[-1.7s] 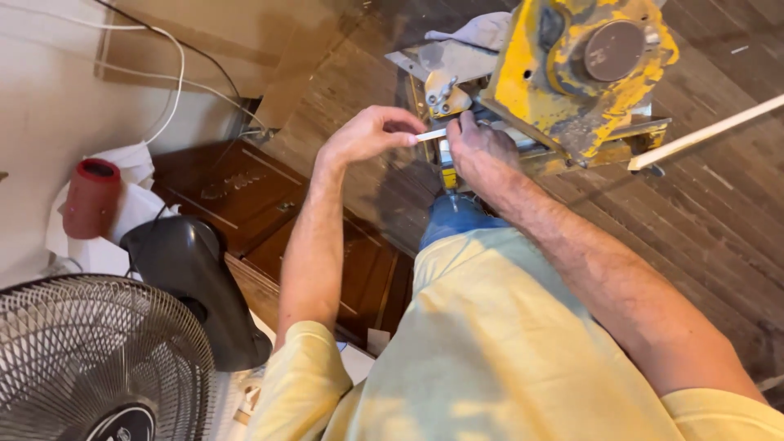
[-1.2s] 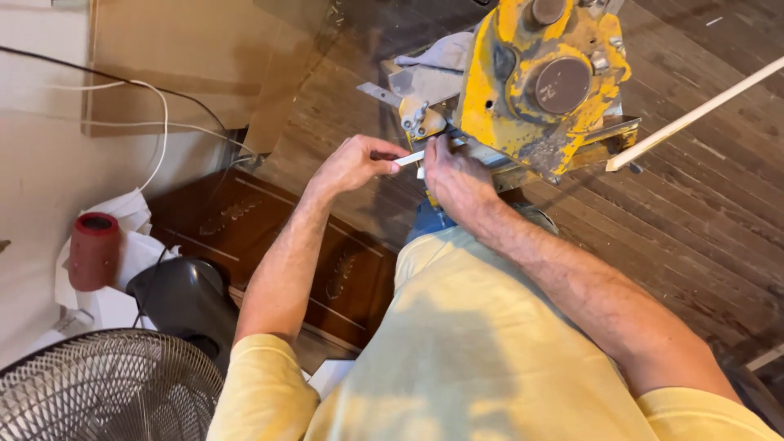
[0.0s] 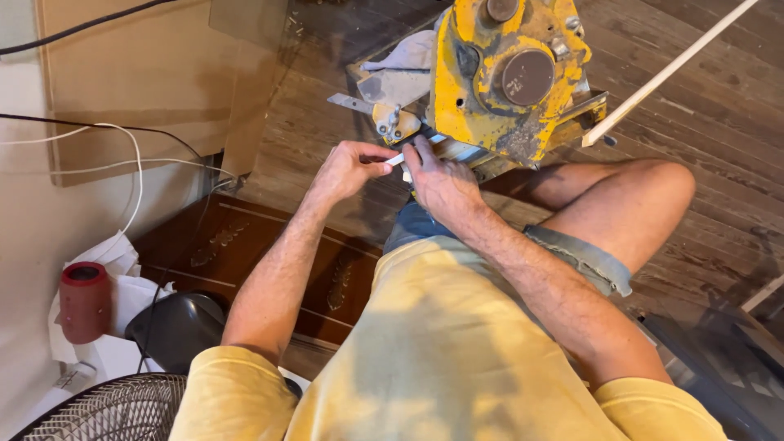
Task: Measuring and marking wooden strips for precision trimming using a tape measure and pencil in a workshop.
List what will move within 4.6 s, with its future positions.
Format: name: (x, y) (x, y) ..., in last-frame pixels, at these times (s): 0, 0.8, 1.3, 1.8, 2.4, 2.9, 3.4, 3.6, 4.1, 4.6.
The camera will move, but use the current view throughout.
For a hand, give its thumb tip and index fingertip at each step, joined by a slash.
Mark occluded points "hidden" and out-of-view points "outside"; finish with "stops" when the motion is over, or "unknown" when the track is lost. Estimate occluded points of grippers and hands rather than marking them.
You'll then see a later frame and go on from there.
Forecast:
short gold and white wooden strip: (414, 149) (418, 147) (417, 147) (418, 141) (352, 161) (339, 142) (386, 168) (395, 167) (398, 167) (415, 198)
short yellow pencil: hidden hidden hidden hidden (434, 246) (452, 222) (473, 193) (475, 191) (464, 201) (446, 195)
left hand: (392, 171)/(396, 154) (395, 169)/(398, 151) (394, 168)/(398, 151) (394, 166)/(398, 150) (342, 198)/(353, 179) (336, 178)/(346, 159) (368, 198)/(368, 179) (372, 193)/(376, 175) (382, 202)/(379, 181) (417, 232)/(399, 202)
right hand: (419, 171)/(406, 150) (419, 172)/(409, 150) (417, 171)/(409, 149) (418, 170)/(408, 149) (432, 251)/(423, 241) (449, 226)/(443, 213) (466, 195)/(466, 178) (464, 194)/(466, 177) (433, 206)/(434, 187) (407, 207)/(424, 201)

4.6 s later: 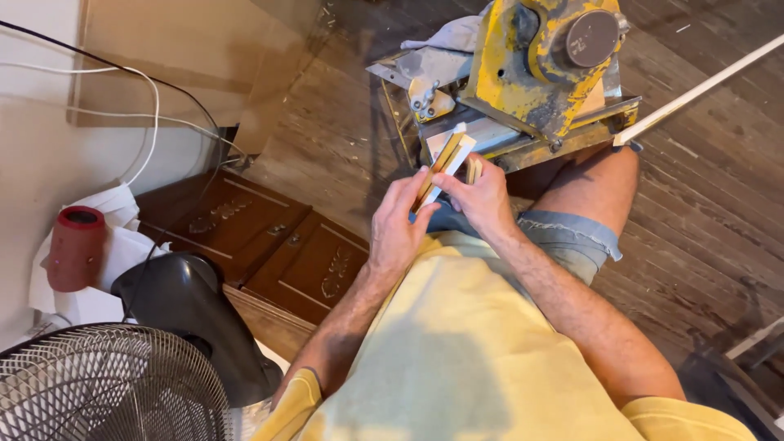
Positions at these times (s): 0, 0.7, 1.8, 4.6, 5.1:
short gold and white wooden strip: (442, 169) (502, 200) (766, 277) outside outside
short yellow pencil: (473, 170) (552, 201) outside hidden hidden
left hand: (439, 204)/(426, 170) (487, 231)/(490, 199) (685, 313)/(746, 276) outside outside
right hand: (433, 177)/(449, 175) (507, 197)/(534, 153) outside unknown

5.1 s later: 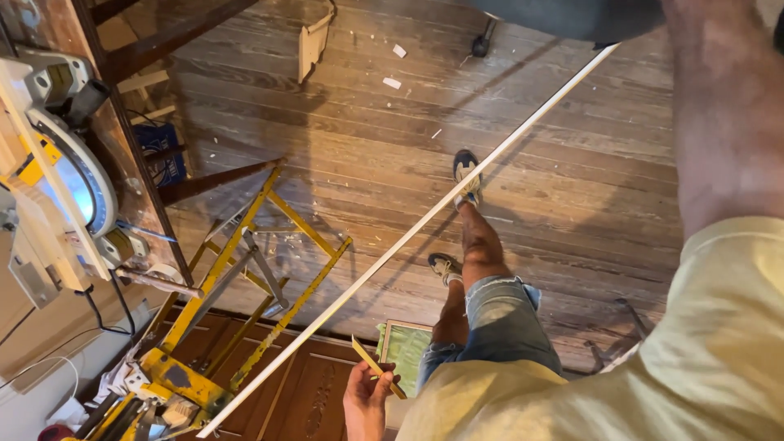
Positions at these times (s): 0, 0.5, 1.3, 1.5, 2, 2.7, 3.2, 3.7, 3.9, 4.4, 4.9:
short gold and white wooden strip: (379, 367) (383, 329) (486, 246) (414, 300) (332, 428) outside outside outside outside outside (185, 438)
long gold and white wooden strip: (408, 236) (408, 236) (408, 236) (408, 236) (408, 236) (379, 229) (365, 260) (385, 264) (384, 264) (381, 244) (371, 246)
short yellow pencil: hidden hidden hidden hidden (336, 379) (267, 379) (211, 406) (207, 396) (205, 397) (215, 386) (211, 391)
left hand: (388, 372)/(377, 364) (399, 330)/(392, 327) (491, 217)/(485, 212) (413, 286)/(424, 285) (338, 429)/(338, 422) outside outside outside/(148, 440) outside/(148, 439) outside/(146, 438) (196, 437)/(158, 428)

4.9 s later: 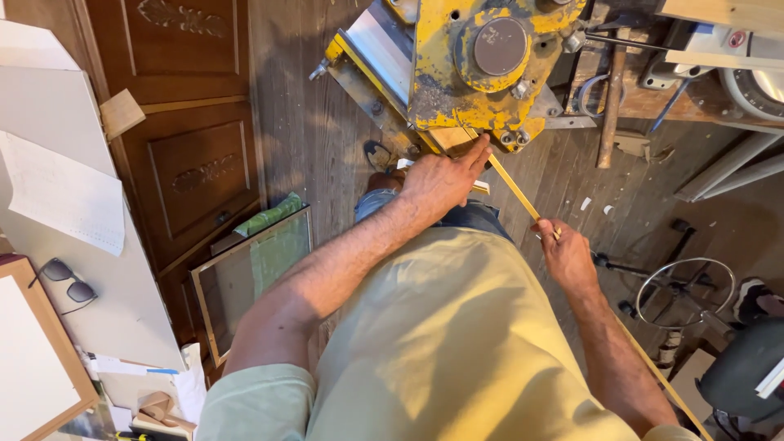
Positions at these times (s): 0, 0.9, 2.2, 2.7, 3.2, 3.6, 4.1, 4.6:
short gold and white wooden strip: (443, 176) (447, 182) (448, 183) (450, 185) (457, 200) (451, 237) (402, 268) (441, 221)
long gold and white wooden strip: (595, 294) (589, 279) (587, 273) (586, 264) (587, 267) (585, 289) (556, 311) (605, 292)
short yellow pencil: (556, 234) (552, 224) (555, 221) (556, 222) (570, 239) (568, 269) (517, 308) (559, 267)
left hand: (463, 203)/(485, 151) (465, 184)/(485, 146) (470, 196)/(487, 140) (471, 199)/(486, 146) (476, 197)/(497, 161) (465, 226)/(496, 195) (419, 254)/(445, 235) (459, 212)/(485, 190)
right hand: (540, 220)/(533, 229) (537, 210)/(529, 221) (541, 206)/(533, 219) (542, 207)/(532, 220) (552, 225)/(540, 244) (546, 252)/(544, 292) (498, 288)/(494, 325) (544, 252)/(538, 256)

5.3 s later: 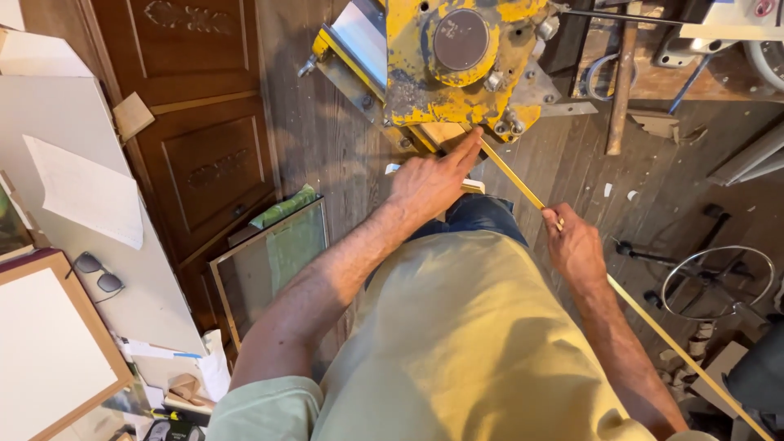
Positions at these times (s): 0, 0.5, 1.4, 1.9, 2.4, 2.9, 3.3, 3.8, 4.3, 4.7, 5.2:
short gold and white wooden strip: (435, 179) (435, 177) (434, 179) (432, 179) (435, 177) (437, 176) (435, 178) (435, 177) (435, 176) (438, 171) (435, 234)
long gold and white wooden strip: (616, 285) (609, 281) (596, 279) (594, 276) (596, 274) (592, 273) (593, 274) (593, 273) (597, 277) (593, 277) (574, 330)
short yellow pencil: (560, 224) (554, 219) (553, 216) (555, 214) (553, 214) (553, 214) (552, 214) (551, 214) (553, 212) (554, 211) (557, 273)
left hand: (461, 183)/(479, 142) (472, 191)/(475, 137) (472, 191)/(473, 141) (471, 192)/(472, 140) (475, 189)/(474, 130) (474, 188)/(475, 130) (470, 190)/(475, 131) (475, 189)/(473, 131) (479, 188)/(476, 130) (486, 189)/(477, 129) (460, 230)/(478, 201)
right hand: (546, 211)/(546, 216) (540, 206)/(538, 211) (537, 204)/(536, 211) (537, 203)/(534, 211) (538, 200)/(540, 214) (538, 200)/(540, 215) (537, 200)/(539, 214) (537, 200)/(539, 213) (539, 198)/(540, 216) (540, 200)/(539, 216) (538, 258)/(527, 284)

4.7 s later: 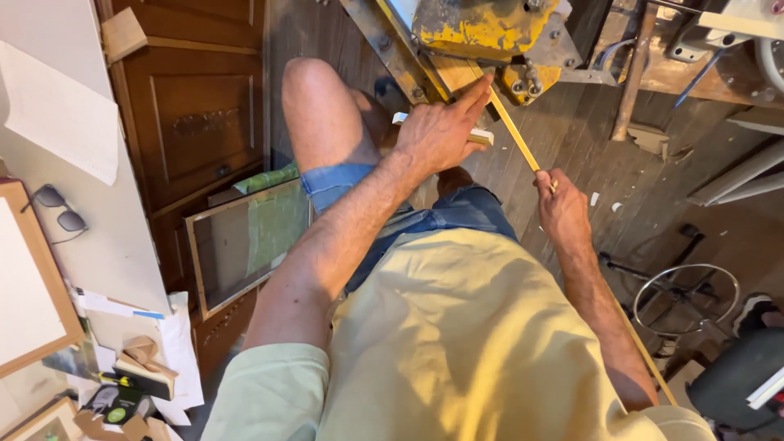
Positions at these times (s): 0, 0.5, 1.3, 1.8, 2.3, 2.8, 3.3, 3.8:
short gold and white wooden strip: (443, 129) (434, 190) (400, 300) (491, 369) (532, 410) (512, 410) (491, 399) (448, 387)
long gold and white wooden strip: (586, 254) (562, 305) (486, 430) outside outside outside outside outside
short yellow pencil: (554, 185) (550, 247) (446, 354) outside outside outside outside hidden
dark swivel office chair: (742, 382) (742, 382) (742, 382) (742, 382) (742, 382) outside outside outside
left hand: (490, 152)/(489, 87) (460, 190)/(483, 156) (401, 306)/(404, 295) (495, 386)/(483, 368) (527, 423)/(518, 420) (518, 424)/(504, 414) (497, 414)/(482, 411) (451, 400)/(442, 401)
right hand: (542, 171)/(537, 190) (533, 230)/(519, 257) (438, 347)/(436, 360) outside outside outside outside outside

